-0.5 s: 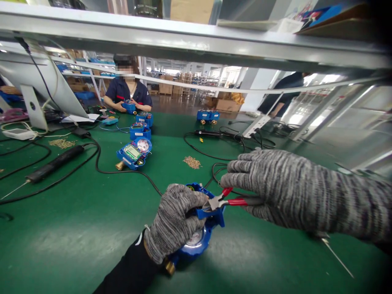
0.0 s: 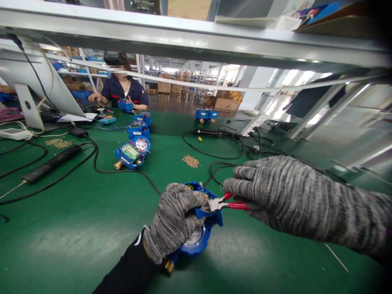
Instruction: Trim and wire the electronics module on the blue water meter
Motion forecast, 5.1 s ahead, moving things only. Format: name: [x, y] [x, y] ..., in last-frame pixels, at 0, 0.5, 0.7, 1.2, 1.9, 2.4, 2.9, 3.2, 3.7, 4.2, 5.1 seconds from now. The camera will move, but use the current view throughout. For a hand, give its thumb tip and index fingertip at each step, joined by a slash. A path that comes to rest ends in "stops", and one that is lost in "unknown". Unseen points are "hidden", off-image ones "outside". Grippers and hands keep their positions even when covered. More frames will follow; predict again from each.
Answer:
red-handled cutting pliers: [233, 202] [233, 205] [233, 205] [233, 207] [256, 210] [260, 211] [268, 211] [251, 201] [229, 198] stops
right hand: [241, 196]/[226, 189] [243, 204]/[224, 192] [247, 201]/[226, 191] [244, 203]/[229, 197] [253, 218]/[245, 216] [263, 212]/[257, 195] [275, 218]/[270, 210] [263, 197]/[243, 186] [242, 195]/[219, 188] [236, 191]/[218, 188] [246, 194]/[223, 189]

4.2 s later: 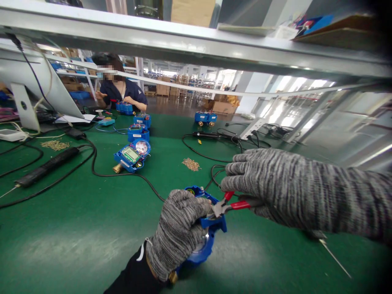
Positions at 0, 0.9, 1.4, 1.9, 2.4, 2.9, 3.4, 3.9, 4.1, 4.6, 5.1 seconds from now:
red-handled cutting pliers: [235, 203] [234, 205] [236, 207] [235, 205] [234, 205] [234, 206] [234, 207] [233, 207] [234, 208] [234, 209] [249, 206]
right hand: [241, 196]/[223, 193] [250, 199]/[228, 194] [247, 200]/[229, 197] [250, 203]/[228, 196] [248, 202]/[226, 196] [247, 202]/[225, 195] [250, 204]/[226, 196] [247, 203]/[226, 198] [249, 205]/[228, 200] [248, 207]/[226, 198] [257, 203]/[239, 200]

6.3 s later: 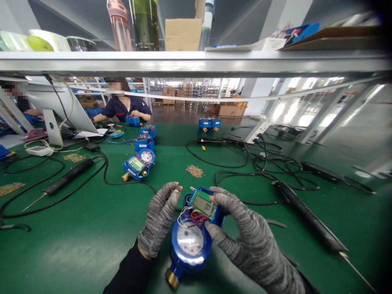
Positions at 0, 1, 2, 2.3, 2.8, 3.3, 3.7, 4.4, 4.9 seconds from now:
blue electronics module with circuit board: [203, 205] [195, 186] [196, 186] [198, 187] [198, 188] [194, 191] stops
left hand: [180, 192]/[176, 183] [197, 184]/[198, 183] [199, 187]/[196, 181] [202, 190]/[198, 184] [203, 191]/[199, 184] [204, 191]/[205, 197] [199, 189]/[203, 189] [198, 189]/[196, 185] [201, 188]/[198, 186]
right hand: [218, 219]/[216, 197] [214, 197]/[216, 207] [214, 198]/[211, 198] [231, 213]/[219, 201] [218, 197]/[214, 199] [217, 207]/[208, 202] [212, 202]/[209, 199] [216, 191]/[214, 202] [239, 184]/[236, 175]

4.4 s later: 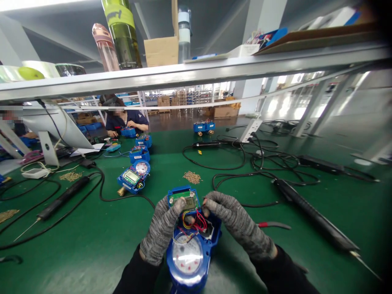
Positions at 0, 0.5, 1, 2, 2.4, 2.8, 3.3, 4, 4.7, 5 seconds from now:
blue electronics module with circuit board: [183, 201] [183, 200] [190, 200] [183, 203] [184, 203] [187, 210] [183, 205] [180, 202] stops
left hand: [188, 199]/[188, 195] [189, 198]/[189, 196] [199, 205]/[197, 201] [188, 201]/[189, 194] [184, 202]/[186, 197] [183, 206]/[191, 205] [184, 223]/[180, 209] [192, 204]/[187, 202] [189, 203]/[184, 200] [187, 201]/[184, 198]
right hand: [207, 200]/[208, 211] [231, 188]/[229, 179] [212, 210]/[208, 212] [209, 210]/[204, 214] [208, 205]/[202, 207] [205, 206]/[201, 209] [201, 204]/[197, 209] [205, 217]/[201, 220] [208, 220]/[200, 209] [207, 214]/[202, 214]

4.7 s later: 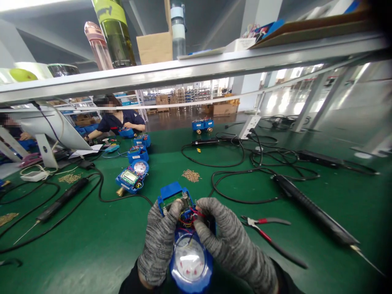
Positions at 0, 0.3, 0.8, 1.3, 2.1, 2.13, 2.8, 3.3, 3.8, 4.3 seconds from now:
blue electronics module with circuit board: [175, 201] [174, 200] [177, 198] [176, 199] [176, 198] [177, 198] [184, 220] [196, 198] [197, 195] [200, 196]
left hand: [185, 201]/[181, 199] [183, 200]/[181, 197] [182, 199]/[178, 185] [182, 198]/[184, 193] [179, 199]/[176, 192] [178, 199]/[175, 192] [199, 270]/[191, 227] [182, 213]/[179, 208] [215, 232]/[222, 223] [178, 211]/[163, 187]
right hand: [205, 218]/[197, 207] [204, 212]/[199, 211] [209, 214]/[200, 198] [206, 210]/[200, 194] [208, 210]/[203, 211] [208, 209]/[202, 211] [191, 257]/[188, 216] [197, 192]/[193, 181] [208, 190]/[197, 187] [207, 193]/[197, 188]

